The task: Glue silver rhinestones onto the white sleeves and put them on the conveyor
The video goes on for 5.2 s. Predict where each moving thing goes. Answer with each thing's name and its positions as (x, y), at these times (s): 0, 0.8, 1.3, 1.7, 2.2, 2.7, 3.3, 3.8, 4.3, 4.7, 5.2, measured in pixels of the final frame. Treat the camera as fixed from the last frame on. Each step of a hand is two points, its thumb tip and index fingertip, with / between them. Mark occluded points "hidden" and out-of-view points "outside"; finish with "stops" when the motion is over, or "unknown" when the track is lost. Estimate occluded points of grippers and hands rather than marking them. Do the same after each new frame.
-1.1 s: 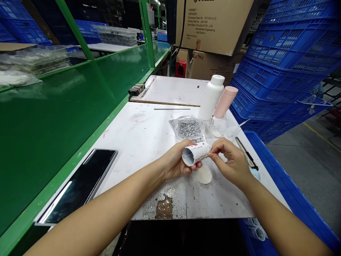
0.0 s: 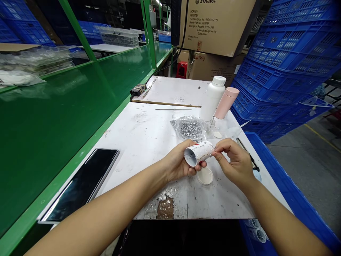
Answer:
white cylindrical sleeve: (199, 153) (195, 142) (188, 134) (188, 135) (189, 136) (189, 136) (189, 137) (189, 137) (189, 137) (190, 137) (202, 147)
small silver rhinestone: hidden hidden hidden hidden hidden hidden (204, 172) (204, 172) (204, 168) (214, 145) (213, 143)
left hand: (198, 145)/(208, 154) (195, 140)/(191, 133) (188, 132)/(184, 129) (189, 133)/(185, 130) (190, 134)/(187, 131) (191, 135)/(188, 132) (191, 135)/(188, 132) (191, 135)/(188, 133) (195, 137)/(189, 134) (200, 141)/(194, 136) (205, 158)/(203, 136)
right hand: (214, 153)/(217, 155) (218, 142)/(213, 146) (203, 147)/(202, 149) (202, 149)/(202, 152) (206, 151)/(204, 154) (206, 153)/(206, 157) (207, 173)/(206, 178) (207, 173)/(206, 178) (207, 168)/(208, 172) (214, 144)/(215, 146) (214, 141)/(214, 145)

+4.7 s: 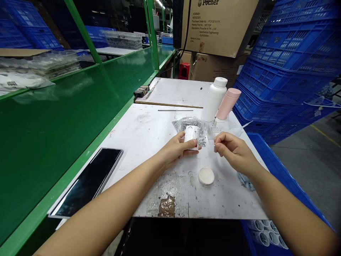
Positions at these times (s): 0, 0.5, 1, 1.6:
white cylindrical sleeve: (191, 137) (203, 147) (204, 148) (205, 150)
left hand: (200, 141)/(195, 136) (206, 158)/(204, 136) (209, 161)/(208, 137) (208, 164)/(211, 141)

